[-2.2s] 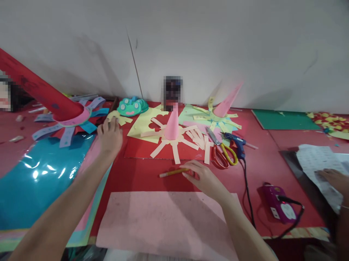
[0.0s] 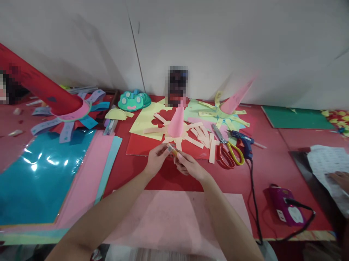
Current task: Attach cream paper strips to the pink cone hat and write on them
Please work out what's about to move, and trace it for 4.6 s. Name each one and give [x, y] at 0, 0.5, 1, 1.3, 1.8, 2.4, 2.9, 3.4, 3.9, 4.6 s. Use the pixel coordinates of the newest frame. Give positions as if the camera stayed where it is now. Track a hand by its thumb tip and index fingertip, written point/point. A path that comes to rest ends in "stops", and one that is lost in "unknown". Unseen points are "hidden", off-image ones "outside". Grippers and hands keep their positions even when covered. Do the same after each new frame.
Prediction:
yellow pen: [174, 152] [188, 148] [191, 149] [233, 143] [188, 149] [187, 150] [186, 152] [241, 159] [205, 156] [198, 143]
left hand: [171, 147]/[173, 146] [177, 153]/[175, 150] [180, 157]/[177, 158] [173, 154]/[172, 161] [176, 155]/[176, 154] [177, 154]/[176, 154] [177, 156]/[176, 155] [181, 158]/[181, 147] [180, 158]/[180, 146] [179, 159]/[180, 154]
right hand: [177, 153]/[176, 162] [193, 141]/[194, 148] [178, 148]/[182, 155] [213, 138]/[212, 144] [191, 147]/[192, 145] [189, 148]/[191, 148] [187, 150]/[190, 150] [235, 140]/[228, 144] [198, 143]/[197, 146] [185, 136]/[187, 140]

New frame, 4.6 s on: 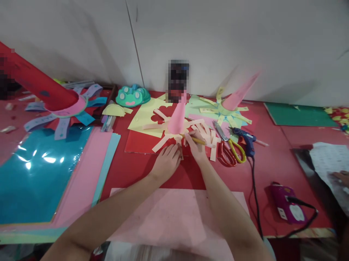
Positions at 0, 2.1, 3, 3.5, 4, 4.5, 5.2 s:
yellow pen: [198, 141] [228, 144] [196, 141] stops
right hand: [186, 133]/[188, 138] [219, 127]/[211, 133] [182, 134]/[188, 143] stops

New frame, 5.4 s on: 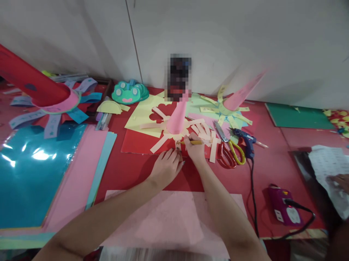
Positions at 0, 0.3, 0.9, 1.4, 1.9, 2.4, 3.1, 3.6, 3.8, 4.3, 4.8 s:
yellow pen: [196, 143] [203, 143] [202, 142] [205, 145] [196, 150] [195, 150] [219, 150] [226, 147] [218, 143] [208, 142] [211, 141]
pink cone hat with cream strips: [178, 120] [178, 120] [178, 120] [178, 120] [178, 120] [178, 120] [178, 120] [178, 120] [178, 120] [177, 115] [172, 105]
left hand: [182, 160]/[181, 154] [182, 161]/[181, 153] [182, 161]/[181, 154] [177, 156]/[179, 150] [174, 155]/[174, 149] [174, 154]/[174, 148] [174, 151]/[174, 149] [174, 151]/[175, 148] [174, 144]/[174, 137] [181, 118]/[173, 107] [177, 109]/[167, 91]
right hand: [185, 135]/[189, 144] [193, 133]/[195, 143] [192, 132]/[194, 142] [193, 133]/[194, 144] [184, 140]/[190, 150] [184, 142]/[189, 151] [211, 136]/[210, 146] [223, 133]/[218, 135] [217, 131]/[215, 129] [205, 132]/[201, 132] [209, 131]/[207, 130]

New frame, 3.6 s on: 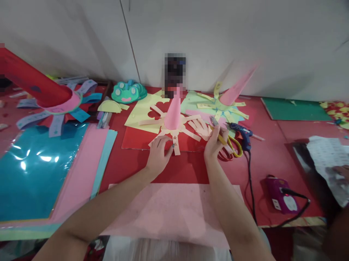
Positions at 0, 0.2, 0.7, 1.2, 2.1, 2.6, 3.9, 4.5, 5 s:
yellow pen: [221, 139] [214, 136] [204, 135] [207, 134] [196, 137] [190, 139] [192, 137] [195, 136] [198, 134]
pink cone hat with cream strips: [173, 116] [173, 116] [174, 110] [168, 101] [173, 113] [173, 113] [173, 113] [174, 114] [177, 113]
left hand: [172, 145]/[172, 142] [171, 139]/[171, 131] [178, 113]/[170, 103] [173, 104]/[162, 87] [163, 132]/[166, 126] [161, 142]/[166, 139] [164, 144]/[172, 138] [168, 146]/[173, 138] [173, 152]/[178, 143]
right hand: [218, 126]/[214, 128] [212, 125]/[211, 123] [201, 126]/[198, 127] [205, 125]/[203, 124] unknown

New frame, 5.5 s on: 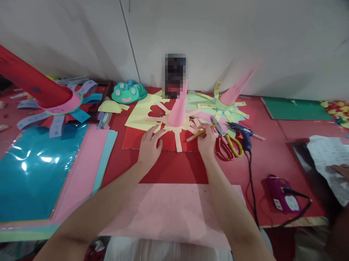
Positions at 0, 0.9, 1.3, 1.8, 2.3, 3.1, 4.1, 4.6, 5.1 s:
left hand: [160, 139]/[165, 131] [162, 140]/[170, 134] [161, 139]/[169, 135] [165, 140]/[168, 135] [175, 152]/[180, 142] [177, 154]/[180, 145] [176, 152]/[178, 147] stops
right hand: [200, 130]/[197, 128] [200, 131]/[198, 128] [200, 131]/[198, 128] [199, 131]/[196, 129] [197, 129]/[198, 125] [191, 126]/[187, 131] [181, 128]/[186, 136] stops

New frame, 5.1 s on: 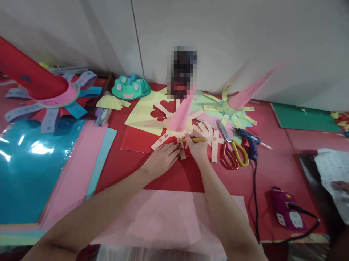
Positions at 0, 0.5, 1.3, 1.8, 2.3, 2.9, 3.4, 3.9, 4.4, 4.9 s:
yellow pen: [199, 140] [199, 140] [198, 140] [198, 141] [200, 141] [203, 140] [212, 150] [202, 150] stops
right hand: [186, 133]/[190, 142] [186, 132]/[188, 141] [185, 133]/[188, 142] [187, 133]/[189, 143] [188, 134]/[192, 143] [192, 130]/[194, 138] [200, 137]/[198, 146] [188, 142]/[193, 150] stops

